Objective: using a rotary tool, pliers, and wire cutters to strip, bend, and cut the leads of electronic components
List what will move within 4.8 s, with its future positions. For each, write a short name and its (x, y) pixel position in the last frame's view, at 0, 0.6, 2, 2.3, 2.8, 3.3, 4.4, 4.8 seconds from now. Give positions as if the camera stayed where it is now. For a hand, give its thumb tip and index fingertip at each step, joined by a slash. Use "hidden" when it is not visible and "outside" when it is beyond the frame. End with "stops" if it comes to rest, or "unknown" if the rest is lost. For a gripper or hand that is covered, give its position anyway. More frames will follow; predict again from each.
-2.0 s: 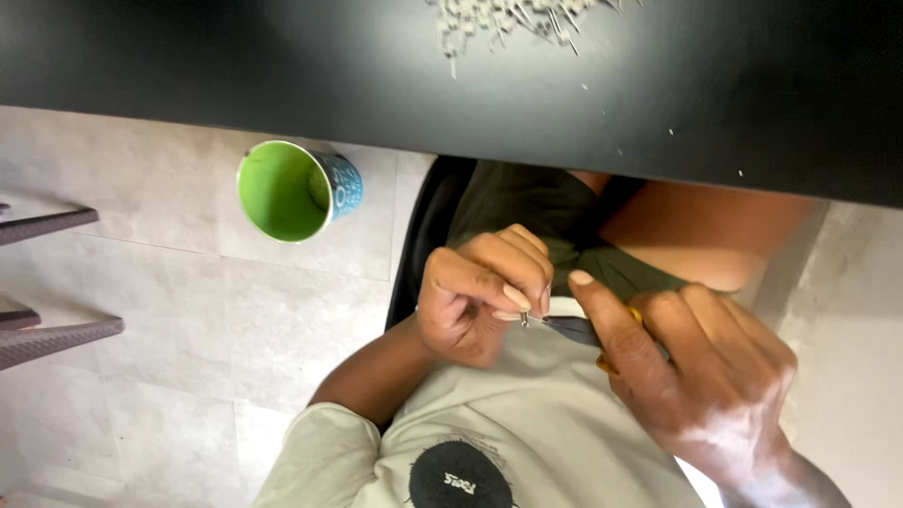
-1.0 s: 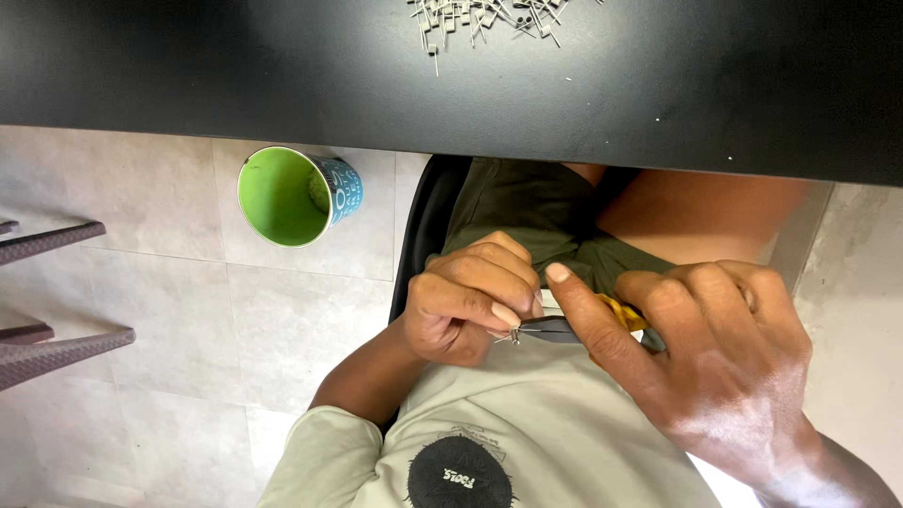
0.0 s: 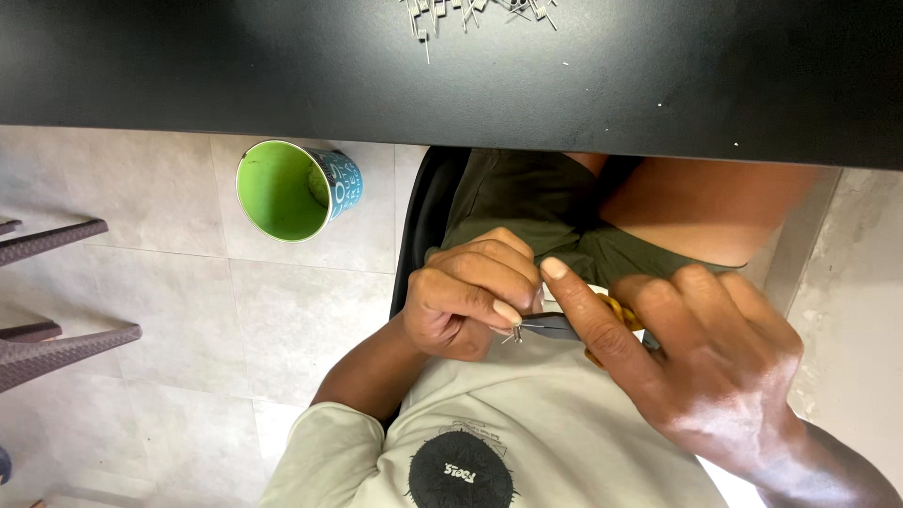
pliers with yellow and black handles: (612, 323) (625, 331) (581, 337) (584, 346) (592, 372) (655, 388) (570, 309) (572, 313)
yellow-handled tool with thin metal shaft: (515, 330) (524, 331) (511, 321) (495, 333) (493, 385) hidden (501, 280) (516, 268)
small grey component with wire leads: (515, 332) (523, 331) (513, 317) (499, 329) (498, 379) hidden (531, 263) (529, 261)
left hand: (519, 314)/(513, 323) (522, 317)/(515, 321) (508, 310)/(505, 315) (496, 311)/(491, 318) (487, 369)/(496, 369) (513, 313)/(514, 311) (535, 253)/(518, 266) (533, 252)/(512, 263)
right hand: (588, 291)/(555, 264) (610, 297)/(572, 274) (612, 312)/(552, 282) (582, 336)/(545, 290) (593, 329)/(548, 323) (624, 356)/(610, 325) (541, 310)/(545, 285) (541, 307)/(547, 286)

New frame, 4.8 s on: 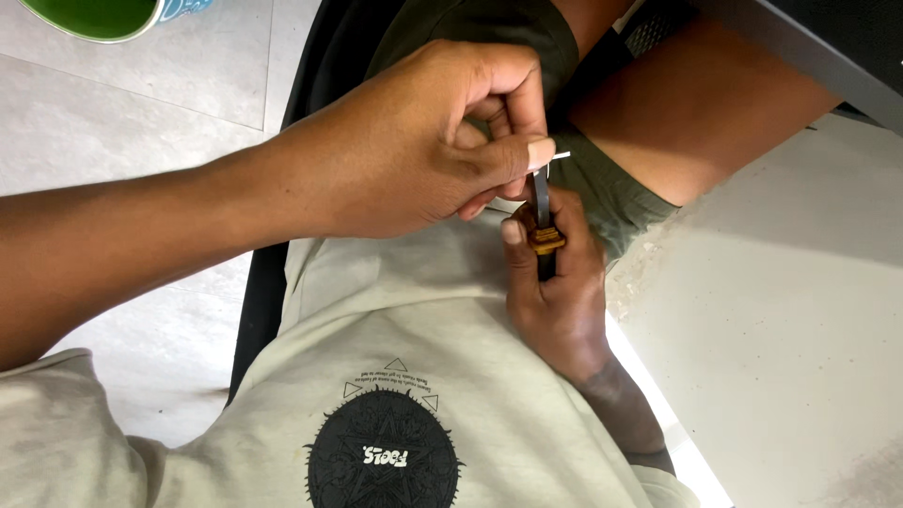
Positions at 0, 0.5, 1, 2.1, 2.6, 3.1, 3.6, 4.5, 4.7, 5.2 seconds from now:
pliers with yellow and black handles: (546, 237) (547, 241) (598, 244) outside outside outside (892, 270) (597, 229) stops
yellow-handled tool with thin metal shaft: (522, 169) (507, 174) (516, 185) hidden (514, 176) (527, 176) (678, 216) (553, 172) (541, 171) (540, 157)
small grey component with wire leads: (546, 162) (535, 173) (535, 191) hidden hidden hidden hidden hidden hidden hidden
small grey component with wire leads: hidden hidden hidden hidden hidden hidden (778, 197) (606, 145) (598, 147) (594, 142)
left hand: (553, 150)/(520, 161) (545, 161)/(509, 174) (549, 178)/(508, 187) outside/(810, 30) (555, 176)/(531, 200) (572, 188)/(555, 196) (746, 258)/(817, 168) (613, 178)/(607, 165) (601, 174)/(597, 161) (581, 159)/(597, 137)
right hand: (512, 223)/(519, 196) (513, 232)/(514, 194) (559, 247)/(553, 191) (902, 245)/outside outside outside (752, 213)/(815, 206) (571, 222)/(582, 171) (567, 218)/(577, 164) (562, 219)/(558, 177)

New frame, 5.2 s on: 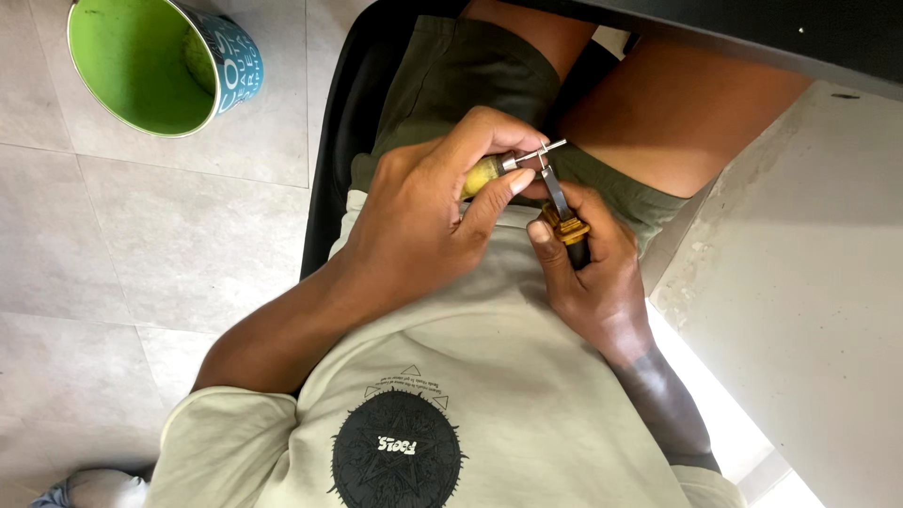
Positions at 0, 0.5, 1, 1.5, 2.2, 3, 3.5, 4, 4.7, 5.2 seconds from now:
pliers with yellow and black handles: (570, 226) (578, 232) (588, 242) (586, 252) (607, 314) (627, 329) (609, 265) (605, 262) (629, 255) (631, 253)
yellow-handled tool with thin metal shaft: (488, 171) (483, 182) (486, 200) (484, 203) (508, 289) (538, 391) (541, 214) (536, 214) (565, 215) (537, 234)
small grey component with wire leads: (543, 151) (541, 165) (555, 175) (555, 193) (551, 287) (546, 396) (593, 197) (591, 194) (595, 199) (575, 202)
left hand: (521, 167)/(535, 147) (521, 180)/(530, 165) (531, 181)/(539, 189) (550, 182)/(523, 214) (555, 286)/(546, 290) (573, 381)/(498, 398) (581, 199)/(575, 213) (585, 196)/(573, 212) (588, 183)/(571, 239) (586, 182)/(558, 252)
right hand: (534, 222)/(532, 186) (542, 224)/(540, 190) (550, 233)/(547, 201) (548, 242)/(550, 211) (577, 304)/(569, 275) (582, 273)/(607, 280) (574, 251)/(578, 207) (570, 247)/(576, 206) (586, 236)/(593, 209) (600, 222)/(591, 209)

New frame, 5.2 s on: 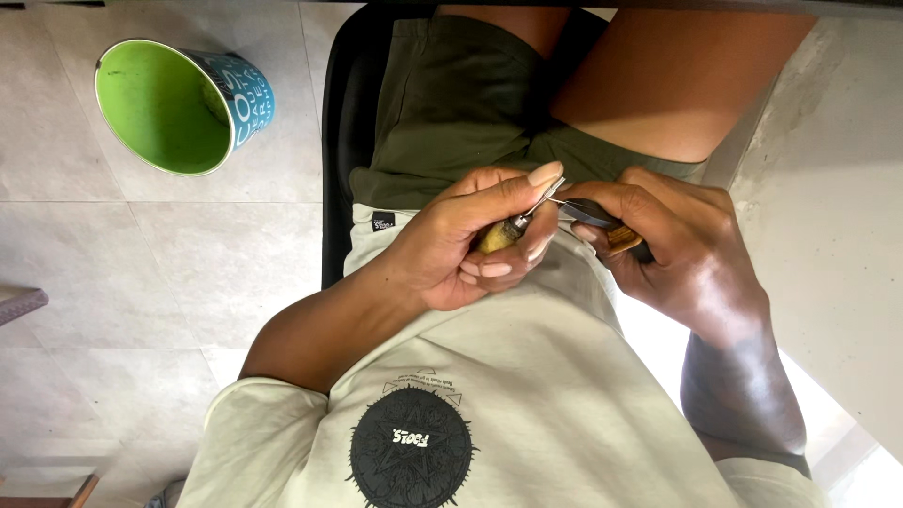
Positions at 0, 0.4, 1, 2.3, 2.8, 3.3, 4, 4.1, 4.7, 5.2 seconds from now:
pliers with yellow and black handles: (621, 236) (621, 230) (623, 232) (568, 242) (575, 237) (565, 245) (568, 249) (580, 246) (545, 265) (535, 273)
yellow-handled tool with thin metal shaft: (505, 233) (515, 218) (530, 188) (430, 270) (441, 263) (436, 257) (448, 260) (452, 263) (445, 269) (445, 273)
small grey component with wire leads: (549, 192) (545, 170) (538, 185) (432, 272) (442, 265) (438, 259) (448, 262) stops
left hand: (546, 173)/(530, 247) (519, 183)/(542, 168) (518, 195)/(517, 175) (424, 247)/(432, 257) (431, 238)/(444, 251) (432, 244)/(436, 251) (443, 246)/(448, 255) (449, 245)/(449, 257) (437, 253)/(429, 254) (433, 257)/(431, 259)
right hand: (585, 207)/(573, 195) (590, 204)/(586, 193) (655, 181)/(589, 176) (537, 225)/(492, 174) (542, 210)/(500, 178) (531, 215)/(494, 173) (545, 213)/(497, 177) (540, 234)/(509, 179) (561, 241)/(502, 199) (556, 243)/(496, 206)

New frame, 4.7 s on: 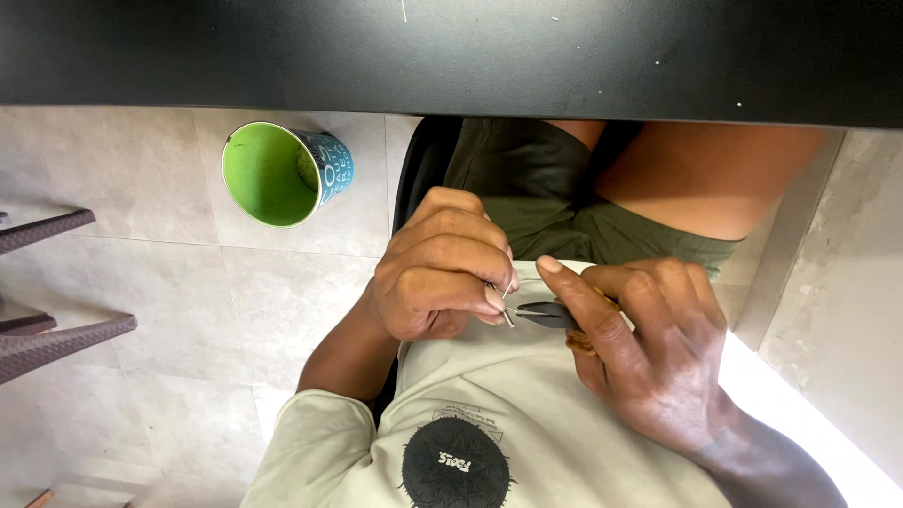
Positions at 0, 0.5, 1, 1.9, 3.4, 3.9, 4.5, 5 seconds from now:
pliers with yellow and black handles: (586, 322) (577, 327) (572, 344) (601, 356) (567, 284) (558, 296) (569, 300) (644, 311)
yellow-handled tool with thin metal shaft: (504, 313) (504, 317) (474, 333) (476, 323) (495, 253) (495, 253) (493, 257) (690, 200)
small grey component with wire leads: (504, 306) (505, 310) (478, 327) (501, 357) (520, 239) (512, 247) (509, 255) (683, 205)
left hand: (499, 300)/(492, 301) (495, 303)/(493, 305) (474, 313)/(472, 315) (492, 337)/(499, 339) (526, 228)/(504, 238) (517, 237)/(498, 250) (519, 248)/(491, 259) (686, 160)/(663, 210)
right hand: (601, 302)/(551, 264) (596, 304)/(545, 269) (562, 345)/(528, 287) (602, 329)/(561, 308) (537, 288)/(543, 255) (528, 296)/(533, 265) (540, 299)/(539, 264) (614, 318)/(605, 272)

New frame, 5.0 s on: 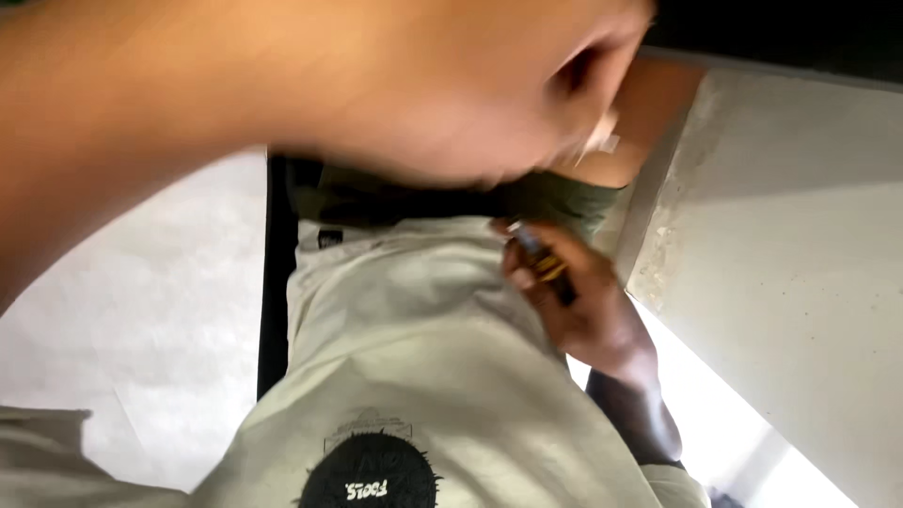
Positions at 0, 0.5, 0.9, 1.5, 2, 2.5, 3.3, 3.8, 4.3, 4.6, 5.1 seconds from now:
pliers with yellow and black handles: (546, 262) (690, 230) outside outside outside (707, 218) (636, 226) (511, 225) (486, 223) (497, 228) (507, 255)
yellow-handled tool with thin metal shaft: (593, 143) (516, 175) (475, 193) (447, 218) (447, 218) (481, 216) (471, 232) (391, 188) (385, 192) (388, 195) (387, 219)
small grey component with wire leads: hidden hidden hidden hidden hidden (604, 189) (554, 204) (451, 155) (448, 161) (451, 166) (454, 204)
right hand: (518, 273)/(507, 225) (649, 225)/(653, 181) outside outside outside (585, 197)/(624, 176) (541, 212)/(585, 198) (483, 235)/(492, 180) (456, 222)/(461, 181) (454, 229)/(451, 197) (465, 245)/(469, 220)

